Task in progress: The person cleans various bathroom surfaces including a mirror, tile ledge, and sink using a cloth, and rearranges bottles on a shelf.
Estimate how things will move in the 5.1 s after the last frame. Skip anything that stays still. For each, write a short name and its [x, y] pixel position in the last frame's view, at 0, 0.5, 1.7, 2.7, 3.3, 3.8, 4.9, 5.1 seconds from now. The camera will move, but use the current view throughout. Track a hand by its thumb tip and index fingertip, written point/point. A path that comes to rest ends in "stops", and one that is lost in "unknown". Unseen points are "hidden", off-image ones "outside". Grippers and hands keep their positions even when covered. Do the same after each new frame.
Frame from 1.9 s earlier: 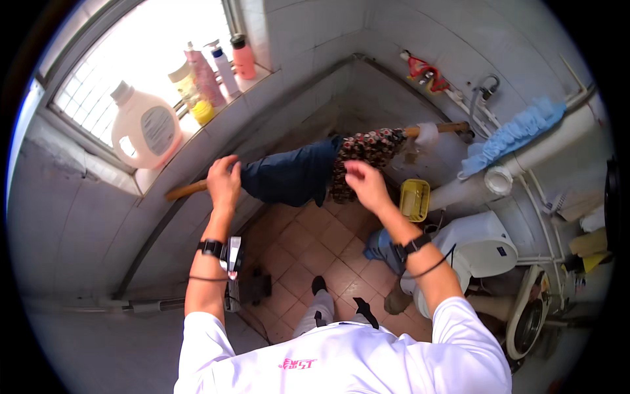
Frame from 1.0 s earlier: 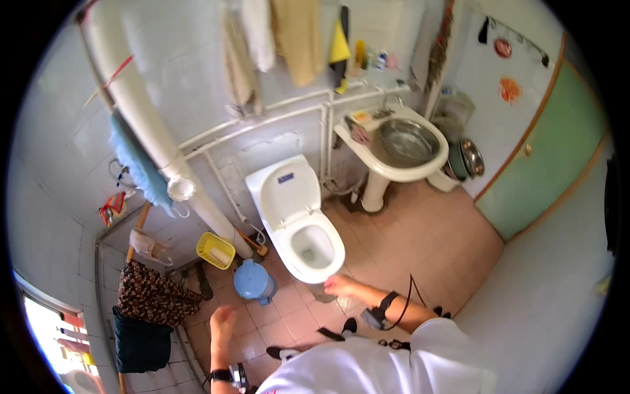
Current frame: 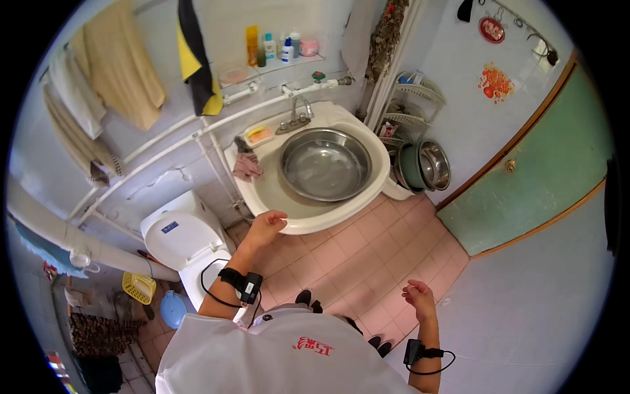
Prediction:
pink cloth: [247, 166] [255, 139] [338, 144] [337, 123] [347, 109] [347, 96] stops
left hand: [276, 231]/[277, 225] [253, 171]/[248, 157] [326, 152]/[320, 154] [315, 129]/[319, 139] [332, 108]/[335, 119] [352, 100]/[347, 105] [328, 111]/[325, 118] [333, 118]/[329, 120]
right hand: [401, 292]/[399, 288] [397, 191]/[394, 190] [335, 149]/[331, 148] [334, 122]/[329, 131] [335, 115]/[328, 125] [341, 104]/[335, 116] [343, 104]/[338, 116] [345, 98]/[342, 114]

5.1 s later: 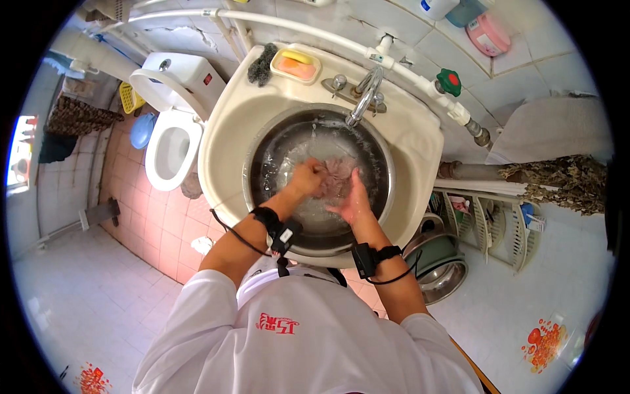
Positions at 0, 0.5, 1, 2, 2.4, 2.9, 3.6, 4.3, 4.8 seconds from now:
pink cloth: [336, 177] [337, 184] [344, 176] [327, 189] [322, 197] [347, 191] [348, 192] [354, 186] [334, 181]
left hand: [309, 176]/[306, 172] [322, 172]/[317, 171] [342, 190]/[339, 195] [313, 188]/[313, 179] [318, 179]/[315, 171] [334, 190]/[329, 193] [342, 203]/[343, 196] [347, 199]/[348, 197] [309, 167]/[304, 170]
right hand: [343, 176]/[329, 180] [339, 175]/[321, 177] [342, 182]/[322, 181] [331, 167]/[331, 159] [337, 190]/[338, 187] [341, 182]/[322, 184] [351, 181]/[327, 181] [358, 182]/[333, 181] [334, 178]/[321, 181]

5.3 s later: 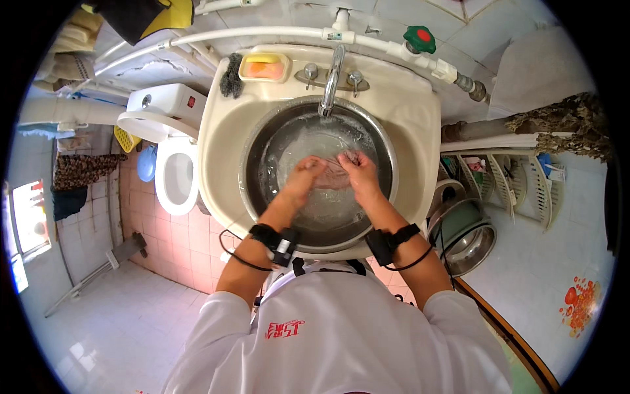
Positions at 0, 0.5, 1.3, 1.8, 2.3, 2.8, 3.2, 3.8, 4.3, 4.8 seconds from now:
pink cloth: [333, 174] [341, 156] [336, 171] [335, 165] [333, 171] [343, 173] [335, 173] [331, 167] [330, 167] [336, 172]
left hand: [314, 170]/[317, 172] [317, 178]/[306, 152] [321, 165]/[319, 167] [338, 188]/[341, 182] [303, 166]/[301, 170] [328, 167]/[325, 171] [316, 177]/[310, 164] [304, 158]/[300, 158] [340, 182]/[339, 182] [315, 177]/[314, 170]
right hand: [334, 166]/[333, 163] [337, 174]/[351, 153] [333, 158]/[327, 157] [342, 162]/[319, 168] [344, 164]/[335, 167] [337, 162]/[326, 164] [348, 164]/[330, 169] [338, 160]/[331, 161] [339, 169]/[324, 176] [347, 167]/[330, 171]

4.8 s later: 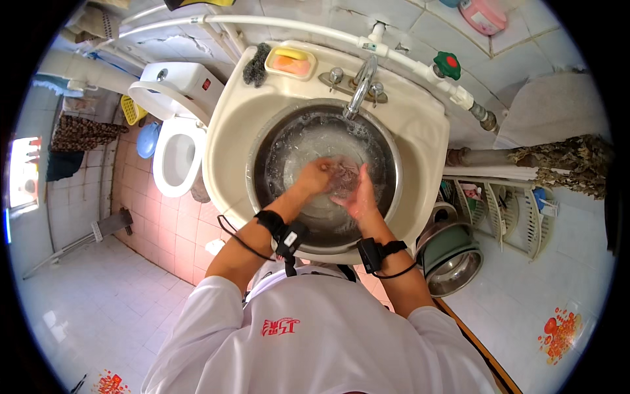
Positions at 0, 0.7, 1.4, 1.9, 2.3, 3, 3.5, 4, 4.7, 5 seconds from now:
pink cloth: [343, 177] [340, 175] [355, 171] [353, 180] [348, 181] [344, 182] [341, 192] [369, 210] [355, 189] [367, 214]
left hand: [321, 179]/[320, 172] [317, 178]/[311, 159] [335, 180]/[337, 158] [336, 186]/[343, 169] [319, 188]/[336, 163] [292, 186]/[310, 172] [320, 201]/[330, 189] [337, 208]/[365, 190] [339, 212]/[341, 190] [341, 211]/[367, 190]
right hand: [355, 174]/[336, 175] [358, 172]/[354, 175] [362, 181]/[358, 168] [323, 215]/[318, 189] [321, 199]/[315, 184] [318, 190]/[312, 187] [318, 207]/[323, 202] [347, 216]/[356, 217] [345, 200]/[348, 194] [341, 214]/[349, 214]

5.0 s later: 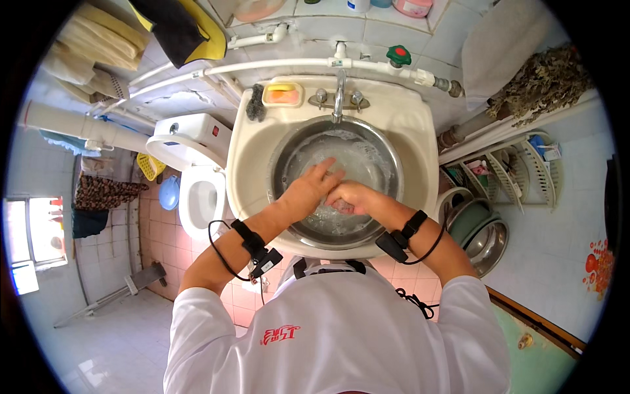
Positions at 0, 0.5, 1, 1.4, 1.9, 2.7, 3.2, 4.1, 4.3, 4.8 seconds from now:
pink cloth: [338, 202] [328, 196] [332, 190] [342, 193] [344, 190] [341, 181] [324, 171] [202, 209] [229, 230] [263, 294]
left hand: [311, 203]/[324, 179] [313, 208]/[313, 198] [321, 215]/[320, 192] [327, 213]/[331, 193] [340, 208]/[334, 202] [334, 210]/[329, 201] [292, 195]/[296, 166] [162, 186]/[167, 179] [174, 189]/[177, 178] [222, 262]/[254, 225]
right hand: [315, 208]/[321, 206] [322, 206]/[322, 199] [325, 208]/[326, 202] [329, 225]/[331, 220] [340, 207]/[339, 198] [334, 198]/[334, 182] [330, 160]/[322, 160] [176, 162]/[186, 173] [176, 262]/[178, 238] [211, 306]/[187, 262]

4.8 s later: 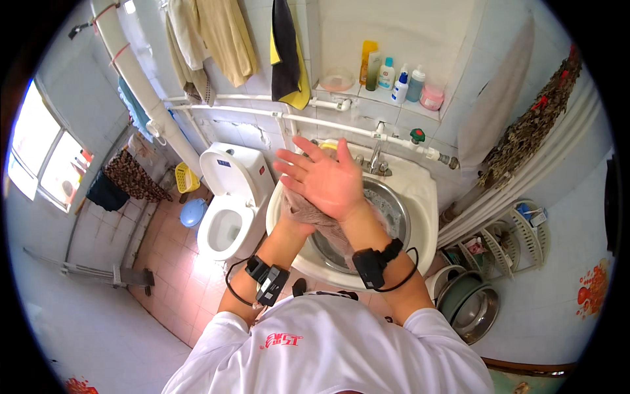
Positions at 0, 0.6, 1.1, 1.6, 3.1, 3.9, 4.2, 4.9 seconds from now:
pink cloth: [307, 210] [351, 209] [324, 186] [324, 189] [259, 173] [254, 181] [256, 180] [247, 179]
round clear plastic soap container: [337, 80] [337, 80] [337, 80] [337, 80] [319, 85] [289, 164] stops
left hand: [298, 176]/[320, 165] [361, 208]/[365, 203] [308, 177]/[326, 174] [308, 187]/[326, 182] [248, 168]/[256, 167] [241, 172]/[255, 173] [240, 171]/[253, 171] [233, 171]/[245, 173]
right hand: [293, 180]/[283, 167] [340, 198]/[328, 193] [320, 203]/[316, 197] [318, 197]/[319, 195] [316, 93]/[317, 98] [287, 173]/[288, 180] [288, 162]/[301, 167] [338, 54]/[353, 45]

